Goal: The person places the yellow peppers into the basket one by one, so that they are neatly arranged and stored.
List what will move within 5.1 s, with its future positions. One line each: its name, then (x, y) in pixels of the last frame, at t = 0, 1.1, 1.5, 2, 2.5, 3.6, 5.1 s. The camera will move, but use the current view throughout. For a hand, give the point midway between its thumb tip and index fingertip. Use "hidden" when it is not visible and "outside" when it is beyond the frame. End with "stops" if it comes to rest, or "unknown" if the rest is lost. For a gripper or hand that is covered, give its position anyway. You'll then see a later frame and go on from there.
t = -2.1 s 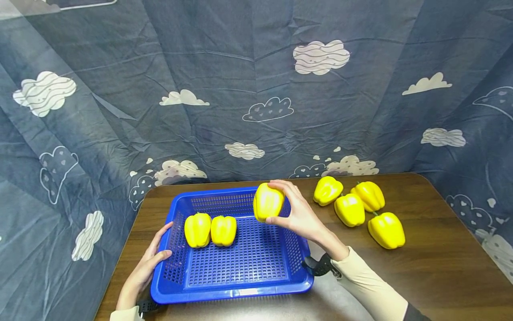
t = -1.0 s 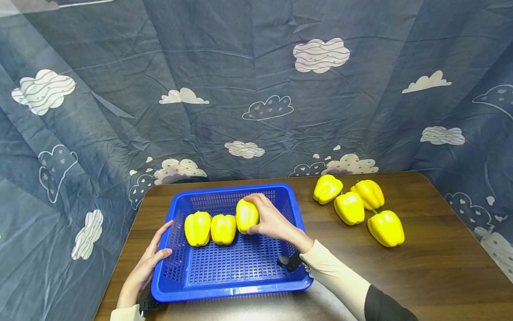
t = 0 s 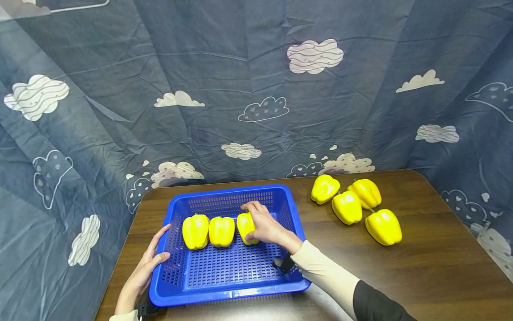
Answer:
right hand: (251, 222) (279, 198) (295, 192) (308, 191) (321, 188) (331, 188) (323, 193)

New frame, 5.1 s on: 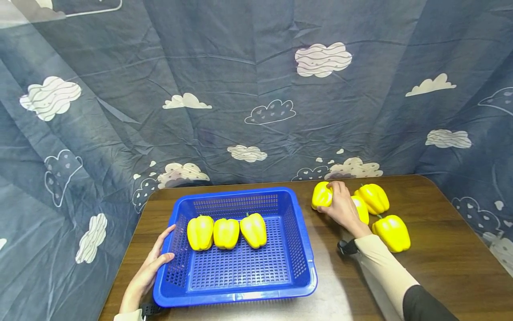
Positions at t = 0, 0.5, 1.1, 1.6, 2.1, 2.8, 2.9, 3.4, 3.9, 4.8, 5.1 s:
yellow bell pepper: (323, 196) (324, 195) (319, 195) (308, 198) (289, 207) (254, 223) (250, 224) (230, 235) (209, 251) (195, 270) (194, 270)
right hand: (329, 197) (331, 196) (328, 196) (317, 199) (297, 208) (261, 224) (257, 225) (237, 236) (215, 251) (200, 269) (199, 270)

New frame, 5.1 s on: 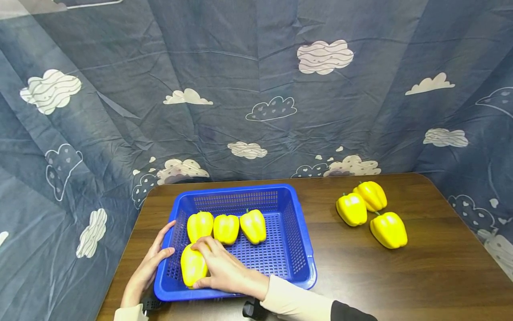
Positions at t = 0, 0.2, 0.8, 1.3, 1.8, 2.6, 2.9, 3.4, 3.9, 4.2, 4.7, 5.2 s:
right hand: (200, 264) (199, 265) (207, 259) (234, 236) (269, 219) (317, 207) (333, 204) (350, 202) (355, 202) (356, 203) (356, 204) (354, 207)

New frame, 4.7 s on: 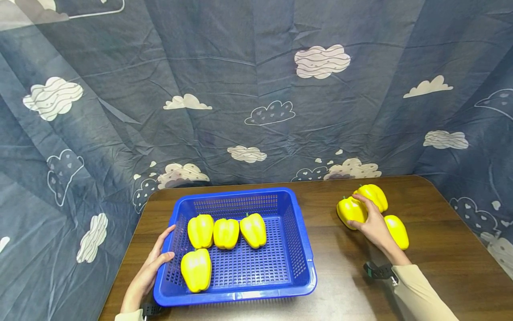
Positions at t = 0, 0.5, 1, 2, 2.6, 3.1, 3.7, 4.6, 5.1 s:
yellow bell pepper: (351, 212) (349, 212) (348, 211) (341, 207) (330, 206) (320, 206) (301, 219) (253, 249) (238, 261)
right hand: (357, 207) (355, 210) (353, 209) (348, 204) (339, 203) (331, 204) (310, 216) (259, 246) (244, 257)

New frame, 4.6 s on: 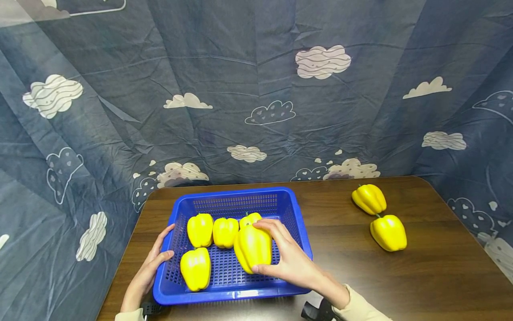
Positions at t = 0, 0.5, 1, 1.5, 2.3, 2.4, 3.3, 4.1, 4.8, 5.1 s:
yellow bell pepper: (253, 248) (238, 260) (230, 266) (226, 267) stops
right hand: (259, 245) (244, 256) (236, 262) (232, 263) (233, 263) (236, 261) (285, 233) (337, 222) (373, 221) (381, 221)

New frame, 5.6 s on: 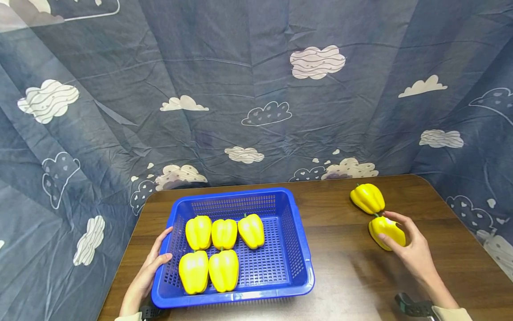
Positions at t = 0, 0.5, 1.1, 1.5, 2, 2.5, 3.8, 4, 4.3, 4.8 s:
yellow bell pepper: (387, 233) (387, 233) (387, 232) (386, 231) (384, 228) (380, 225) (320, 221) (311, 224) (298, 228) (280, 241)
right hand: (388, 222) (390, 225) (389, 227) (389, 226) (387, 226) (384, 222) (328, 221) (318, 223) (305, 227) (286, 239)

